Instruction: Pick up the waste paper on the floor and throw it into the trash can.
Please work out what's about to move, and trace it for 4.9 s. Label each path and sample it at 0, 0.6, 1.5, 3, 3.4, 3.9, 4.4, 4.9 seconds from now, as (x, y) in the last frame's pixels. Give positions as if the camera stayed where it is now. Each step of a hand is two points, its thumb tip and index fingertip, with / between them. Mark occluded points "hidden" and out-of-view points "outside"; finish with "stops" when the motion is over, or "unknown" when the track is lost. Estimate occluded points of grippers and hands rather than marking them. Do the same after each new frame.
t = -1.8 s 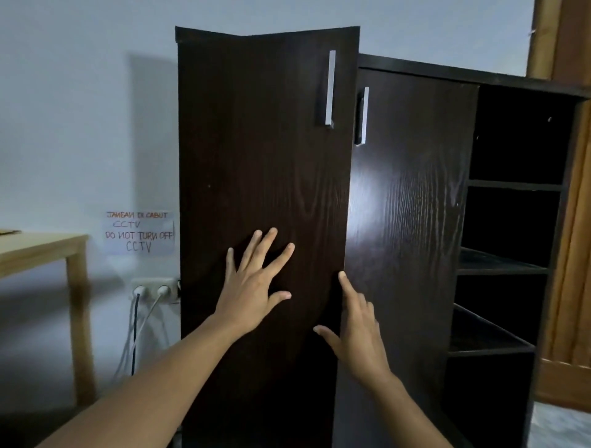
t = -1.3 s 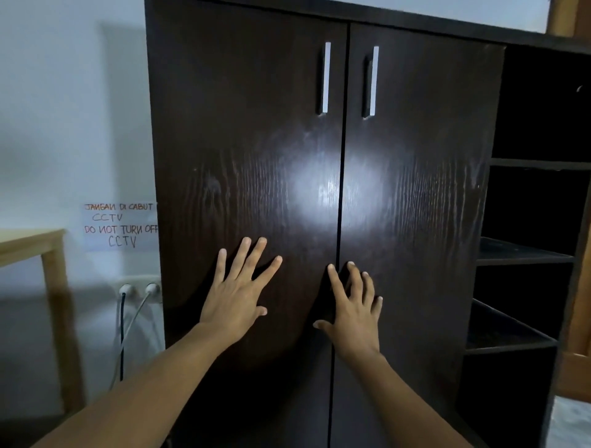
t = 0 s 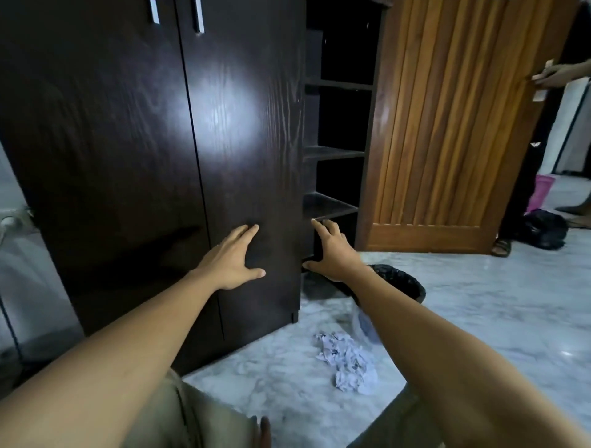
bunch of crumpled white paper: (347, 362) (347, 362) (347, 362) (349, 387) stops
left hand: (265, 271)/(255, 222) (329, 320)/(323, 282) (346, 350)/(351, 331) (348, 396)/(352, 367) (347, 397)/(351, 374) (347, 392)/(349, 376) (344, 387)/(349, 374) (346, 378)/(344, 375)
right hand: (304, 265)/(315, 219) (363, 326)/(381, 297) (349, 367)/(354, 338) (353, 404)/(353, 362) (348, 400)/(353, 359) (348, 404)/(351, 361) (346, 392)/(349, 371) (351, 386)/(355, 375)

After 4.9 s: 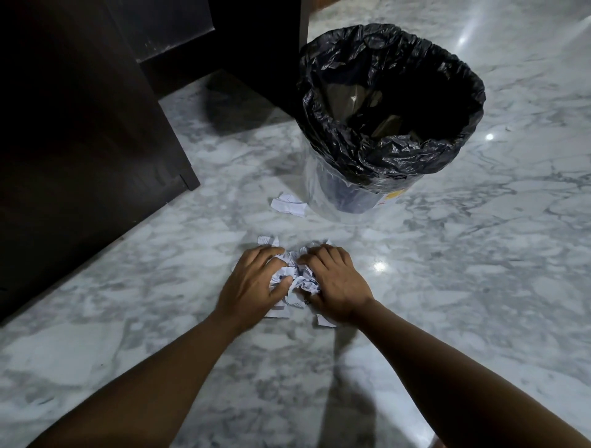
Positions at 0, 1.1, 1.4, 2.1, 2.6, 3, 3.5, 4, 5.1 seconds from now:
bunch of crumpled white paper: (294, 277) (294, 261) (299, 246) (315, 183) hidden outside (396, 33) (386, 78) hidden
left hand: (287, 274)/(283, 263) (276, 256)/(269, 254) (277, 242)/(271, 244) (280, 170)/(268, 143) outside outside (401, 2)/(367, 12) (400, 7)/(376, 11) (272, 194)/(269, 178)
right hand: (297, 286)/(301, 260) (312, 271)/(315, 251) (323, 237)/(324, 234) (346, 174)/(343, 175) unknown

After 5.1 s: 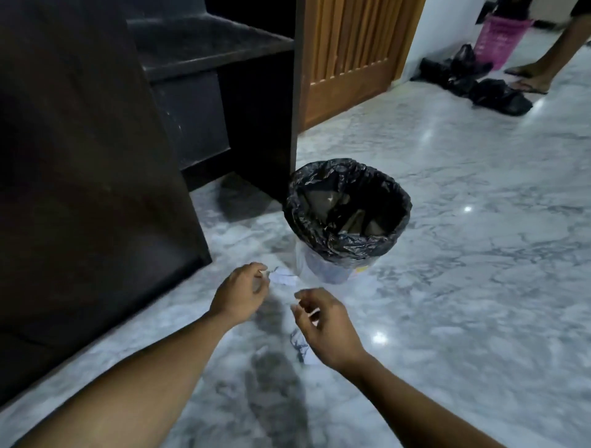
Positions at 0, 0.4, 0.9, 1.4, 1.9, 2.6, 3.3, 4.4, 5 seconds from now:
flat white paper scrap: (283, 276) (278, 276) (247, 330) (233, 341) (237, 344) (241, 346) (242, 345) (247, 340) (252, 340)
small crumpled paper scraps: (303, 346) (286, 351) (267, 357) (275, 346) hidden hidden hidden hidden (298, 337)
left hand: (267, 280)/(266, 269) (285, 299)/(287, 280) (248, 340)/(250, 325) (248, 348)/(244, 343) (248, 345)/(235, 325) (254, 351)/(242, 326) (253, 349)/(244, 333) (258, 347)/(253, 340) (257, 340)/(254, 333)
right hand: (294, 306)/(295, 298) (268, 356)/(286, 334) (260, 356)/(284, 327) (260, 353)/(265, 347) (267, 353)/(264, 346) (272, 349)/(267, 341) (284, 342)/(280, 328) (282, 340)/(280, 335) (291, 328)/(289, 327)

